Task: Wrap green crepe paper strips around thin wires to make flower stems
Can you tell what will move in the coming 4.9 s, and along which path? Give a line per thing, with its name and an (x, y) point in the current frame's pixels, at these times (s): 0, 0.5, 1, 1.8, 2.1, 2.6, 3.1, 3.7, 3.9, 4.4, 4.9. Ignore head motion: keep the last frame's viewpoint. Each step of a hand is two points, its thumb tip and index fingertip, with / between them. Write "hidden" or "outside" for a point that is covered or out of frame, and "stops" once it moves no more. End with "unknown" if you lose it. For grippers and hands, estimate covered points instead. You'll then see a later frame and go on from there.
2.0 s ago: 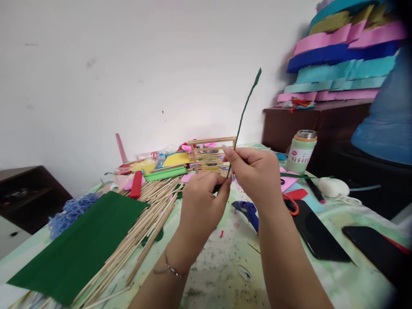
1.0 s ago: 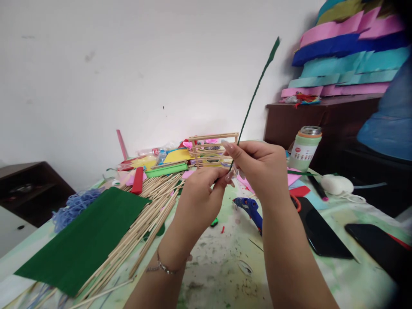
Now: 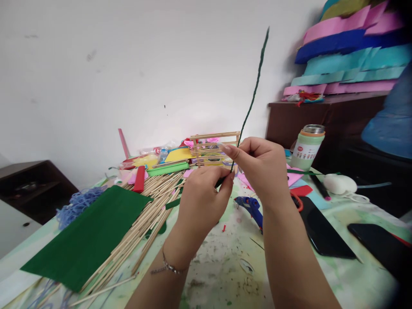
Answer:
thin wire stem wrapped in green: (248, 113) (243, 110) (243, 107) (232, 108) (237, 111) (228, 107) (232, 112) (234, 111) (228, 134) (231, 127) (207, 139)
green crepe paper strip: (173, 204) (216, 181) (170, 206) (213, 183) (166, 211) (173, 218) (213, 185) (175, 234) (211, 184) (190, 241) (184, 240)
left hand: (229, 175)/(232, 178) (231, 175)/(234, 178) (228, 173)/(231, 175) (227, 174)/(230, 178) (224, 171)/(224, 170) (225, 173)/(230, 172) (231, 175)/(235, 179) (225, 173)/(226, 177) (228, 172)/(233, 182) (230, 172)/(235, 185) (215, 166)/(220, 177)
right hand: (219, 146)/(246, 164) (224, 153)/(236, 164) (222, 148)/(238, 162) (217, 154)/(228, 168) (216, 148)/(228, 164) (212, 147)/(235, 163) (220, 150)/(223, 164) (211, 148)/(232, 165) (226, 138)/(226, 156) (219, 158)/(231, 168) (210, 147)/(209, 158)

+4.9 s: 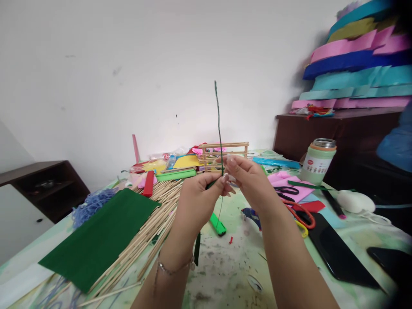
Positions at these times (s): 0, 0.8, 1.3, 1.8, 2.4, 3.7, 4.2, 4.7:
thin wire stem wrapped in green: (221, 150) (226, 142) (235, 145) (241, 154) (248, 158) (219, 156) (224, 156) (210, 169)
green crepe paper strip: (197, 247) (218, 185) (202, 248) (241, 181) (230, 218) (199, 215) (232, 183) (220, 196)
left hand: (228, 176)/(232, 187) (229, 179)/(234, 189) (241, 179)/(247, 184) (240, 180)/(243, 188) (253, 187)/(245, 191) (235, 184)/(227, 192) (246, 193)/(232, 197) (222, 167)/(219, 170)
right hand: (225, 159)/(222, 168) (220, 165)/(228, 173) (234, 164)/(236, 175) (239, 165)/(241, 175) (248, 167)/(246, 176) (224, 170)/(216, 174) (225, 167)/(224, 177) (227, 177)/(224, 183)

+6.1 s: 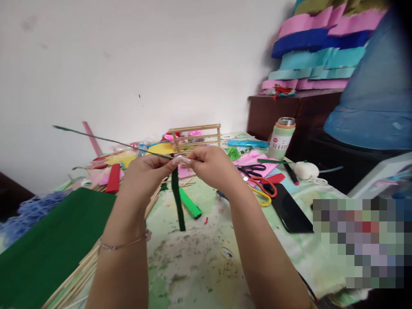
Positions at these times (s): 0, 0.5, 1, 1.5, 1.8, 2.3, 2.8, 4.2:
thin wire stem wrapped in green: (151, 153) (151, 156) (159, 153) (158, 155) (158, 150) (160, 157) (156, 155) (162, 146)
green crepe paper strip: (177, 197) (187, 198) (191, 201) (191, 203) (192, 209) (192, 196) (183, 199) (178, 193)
left hand: (183, 160)/(176, 164) (185, 160)/(182, 162) (185, 158)/(182, 163) (186, 157)/(183, 158) (187, 156)/(180, 155) (176, 151)/(175, 157) (170, 144)/(174, 154) (190, 153)/(187, 155)
right hand: (186, 160)/(191, 170) (192, 159)/(195, 167) (195, 157)/(196, 164) (196, 156)/(197, 161) (197, 152)/(199, 157) (196, 153)/(196, 158) (193, 156)/(193, 161) (197, 153)/(196, 157)

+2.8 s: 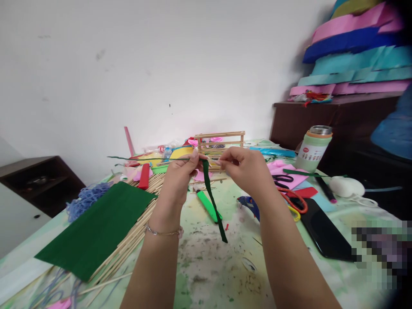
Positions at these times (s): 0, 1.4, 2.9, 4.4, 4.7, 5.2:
thin wire stem wrapped in green: (190, 159) (195, 152) (206, 151) (205, 161) (209, 163) (209, 161)
green crepe paper strip: (213, 202) (208, 196) (216, 182) (239, 200) (227, 209) (218, 163)
left hand: (205, 151)/(205, 159) (221, 159)/(216, 161) (162, 144)/(121, 135) (204, 160)/(206, 164) (208, 163)/(209, 171) (211, 159)/(207, 164)
right hand: (222, 162)/(221, 167) (226, 160)/(224, 164) (231, 158)/(228, 161) (214, 169)/(209, 165) (215, 167)/(209, 162) (218, 162)/(214, 158)

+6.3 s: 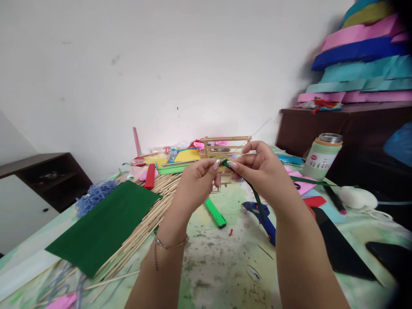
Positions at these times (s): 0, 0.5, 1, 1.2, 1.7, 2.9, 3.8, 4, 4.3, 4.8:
thin wire stem wrapped in green: (221, 163) (224, 163) (217, 160) (222, 168) (223, 174) (225, 162) (225, 161) (225, 161) (227, 163) (218, 177)
green crepe paper strip: (257, 197) (251, 203) (248, 220) (247, 211) (236, 226) (255, 175) (183, 189) (238, 212) (273, 168) (256, 200)
left hand: (221, 162)/(225, 170) (219, 169)/(224, 180) (219, 160)/(211, 176) (224, 166)/(217, 180) (238, 176)/(225, 188) (229, 166)/(232, 165) (221, 170)/(223, 169) (219, 171)/(221, 174) (226, 170)/(227, 167) (225, 167)/(228, 173)
right hand: (229, 161)/(243, 153) (231, 156)/(245, 156) (291, 141)/(293, 147) (249, 153)/(248, 142) (232, 171)/(228, 174) (226, 157)/(223, 155) (231, 150)/(223, 155) (227, 152)/(221, 159) (227, 153)/(224, 162) (225, 155)/(216, 157)

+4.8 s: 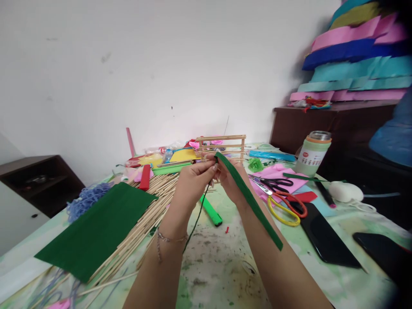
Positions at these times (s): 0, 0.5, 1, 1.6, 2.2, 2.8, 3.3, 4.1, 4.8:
thin wire stem wrapped in green: (212, 176) (217, 165) (215, 164) (216, 165) (219, 167) (216, 166) (216, 170) (213, 170) (218, 166)
green crepe paper strip: (249, 197) (196, 190) (181, 140) (173, 125) (197, 138) (191, 153) (211, 160) (244, 193) (253, 196)
left hand: (219, 167)/(222, 172) (220, 170)/(224, 172) (213, 167)/(214, 171) (213, 171)/(217, 173) (214, 173)/(217, 174) (219, 168)/(222, 172) (218, 173)/(220, 182) (216, 176)/(211, 181) (222, 169)/(223, 178)
right hand: (218, 154)/(210, 157) (217, 154)/(213, 158) (215, 154)/(210, 157) (218, 153)/(210, 156) (222, 154)/(221, 158) (218, 153)/(212, 161) (220, 160)/(222, 146) (218, 167)/(218, 172) (225, 161)/(221, 166)

